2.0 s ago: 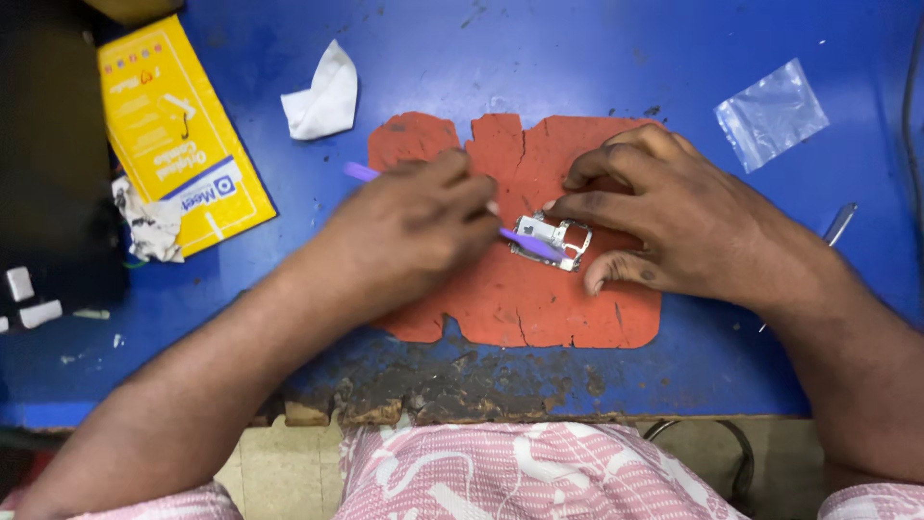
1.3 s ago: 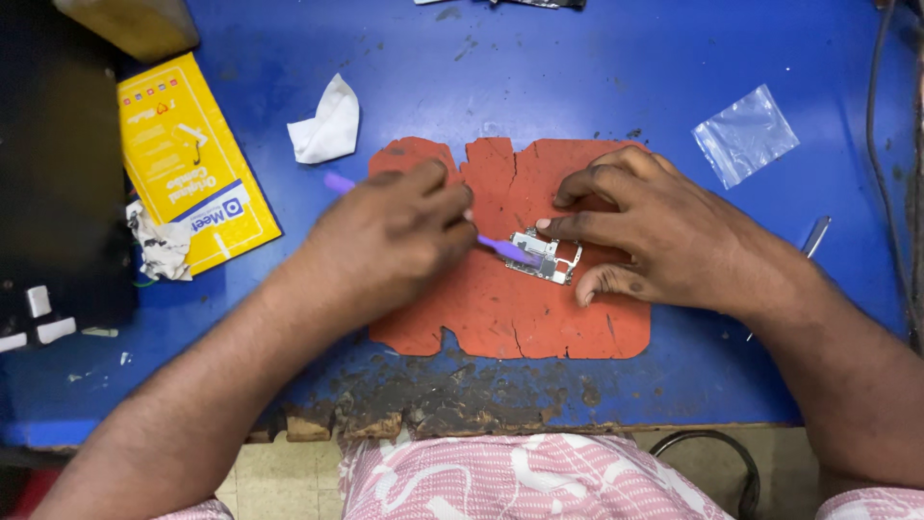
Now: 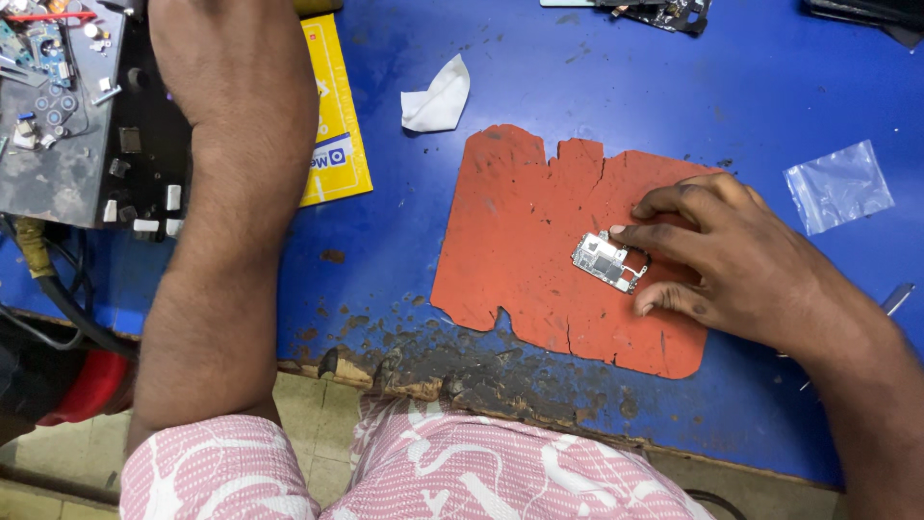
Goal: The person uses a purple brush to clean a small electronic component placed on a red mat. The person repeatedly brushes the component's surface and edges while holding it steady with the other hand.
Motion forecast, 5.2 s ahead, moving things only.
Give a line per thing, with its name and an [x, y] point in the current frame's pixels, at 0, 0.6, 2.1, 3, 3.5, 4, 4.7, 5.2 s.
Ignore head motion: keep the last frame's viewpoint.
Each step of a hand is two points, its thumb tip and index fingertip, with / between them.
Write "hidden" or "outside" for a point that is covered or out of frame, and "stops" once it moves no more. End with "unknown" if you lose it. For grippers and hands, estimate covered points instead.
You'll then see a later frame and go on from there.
left hand: [243, 25]/[250, 31] [244, 22]/[255, 31] [258, 17]/[265, 23] [244, 24]/[255, 21] [218, 22]/[233, 51] [223, 18]/[230, 45] [364, 86]/[397, 70] [546, 250]/[567, 242]
right hand: [637, 318]/[623, 236] [635, 316]/[629, 239] [635, 318]/[627, 241] [644, 319]/[629, 244] [643, 317]/[631, 241] [645, 319]/[632, 242] [671, 246]/[674, 204] [688, 227]/[696, 198]

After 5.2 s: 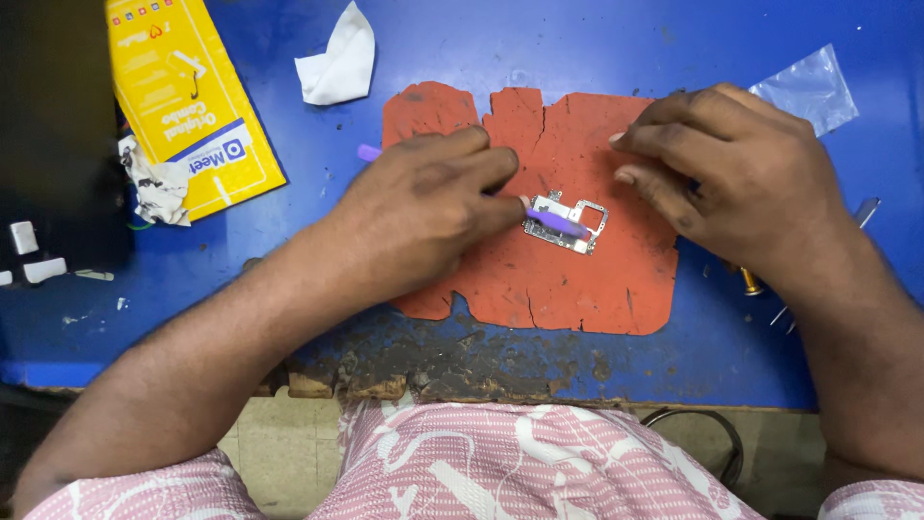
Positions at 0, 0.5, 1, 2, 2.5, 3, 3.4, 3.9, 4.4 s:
purple toothbrush: [531, 215] [532, 217] [518, 216] [521, 216] [553, 220] [532, 216] [532, 217] [530, 230] [522, 224]
left hand: [480, 224]/[502, 213] [487, 231]/[496, 218] [484, 230]/[506, 212] [474, 226]/[504, 210] [499, 228]/[501, 220] [497, 230]/[506, 216] [505, 228]/[514, 215] [474, 235]/[508, 225] [455, 225]/[495, 215]
right hand: [625, 178]/[629, 146] [615, 189]/[611, 163] [613, 195]/[609, 166] [611, 197]/[604, 172] stops

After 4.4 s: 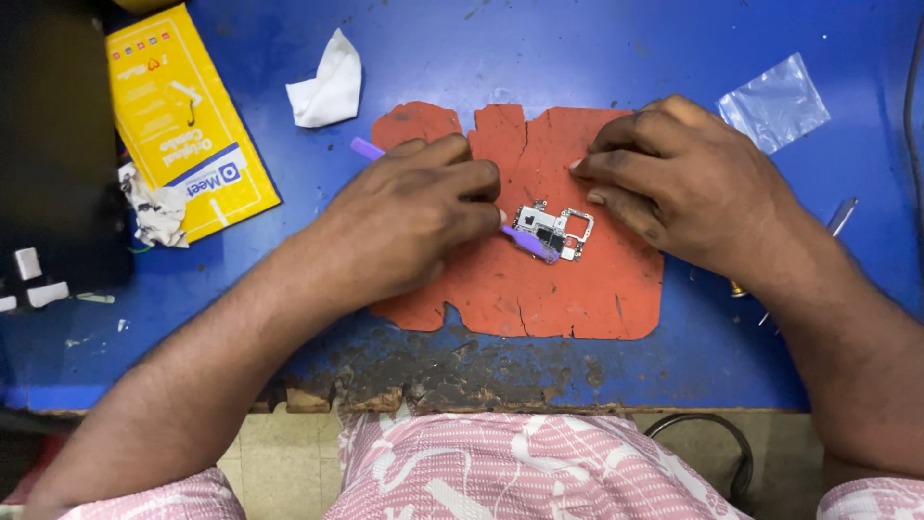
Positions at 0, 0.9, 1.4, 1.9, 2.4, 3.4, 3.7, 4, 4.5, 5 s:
purple toothbrush: [508, 231] [524, 223] [532, 221] [500, 208] [535, 222] [521, 235] [507, 225] [510, 231] [493, 218] [525, 230]
left hand: [443, 235]/[482, 223] [474, 237]/[491, 227] [480, 239]/[498, 223] [475, 218]/[499, 204] [463, 249]/[499, 217] [474, 236]/[491, 227] [454, 231]/[477, 223] [461, 232]/[482, 223] [444, 227]/[472, 217] [460, 239]/[490, 227]

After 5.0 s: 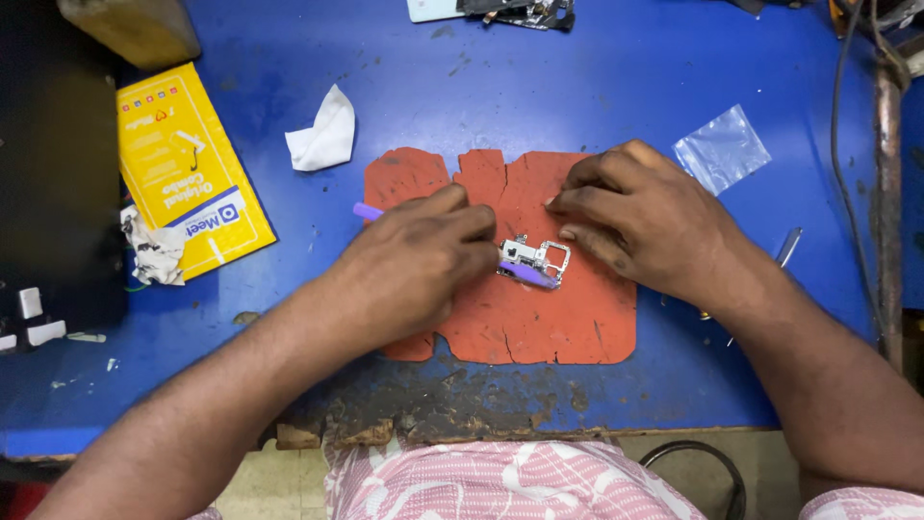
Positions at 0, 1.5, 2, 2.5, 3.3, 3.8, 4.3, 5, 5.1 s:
purple toothbrush: [505, 266] [511, 251] [493, 250] [520, 255] [537, 262] [496, 248] [507, 262] [501, 269] [472, 241]
left hand: [445, 276]/[473, 263] [472, 266]/[485, 252] [453, 262]/[480, 244] [474, 271]/[484, 259] [490, 280]/[492, 267] [457, 267]/[477, 251] [460, 276]/[473, 260] [463, 272]/[468, 262] [447, 263]/[461, 251]

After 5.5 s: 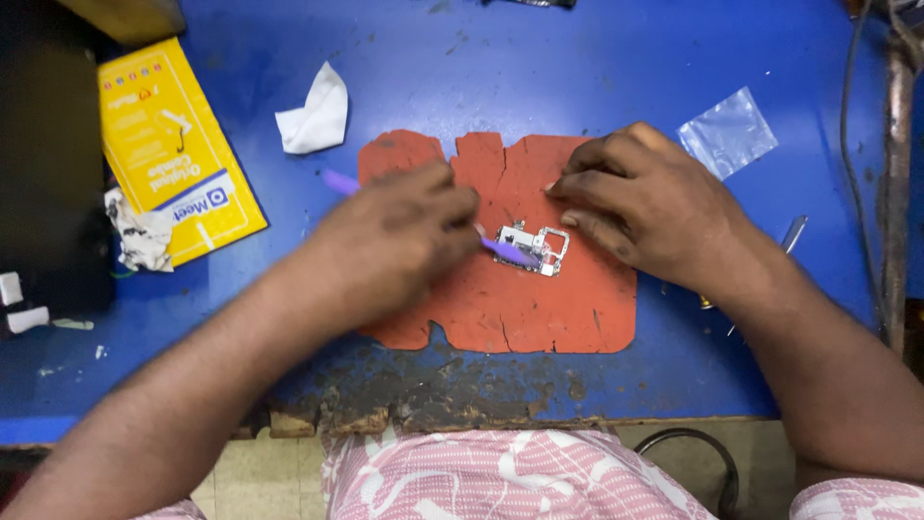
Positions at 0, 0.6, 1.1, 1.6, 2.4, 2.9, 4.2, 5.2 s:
purple toothbrush: [487, 243] [480, 241] [485, 245] [479, 242] [494, 257] [530, 276] [586, 216] [567, 224]
small circuit board: [531, 248] [531, 248] [531, 248] [531, 248] [528, 247] [512, 247] [518, 237] [517, 233]
left hand: [454, 255]/[471, 243] [434, 260]/[464, 240] [439, 254]/[455, 245] [444, 247]/[466, 233] [457, 251]/[489, 245] [490, 282]/[526, 234] [471, 272]/[498, 218] [447, 237]/[498, 214]
right hand: [572, 224]/[559, 193] [572, 224]/[561, 194] [572, 221]/[560, 191] [570, 223]/[559, 193] [550, 241]/[549, 214] [560, 286]/[546, 270] [613, 230]/[605, 208] [601, 243]/[598, 222]

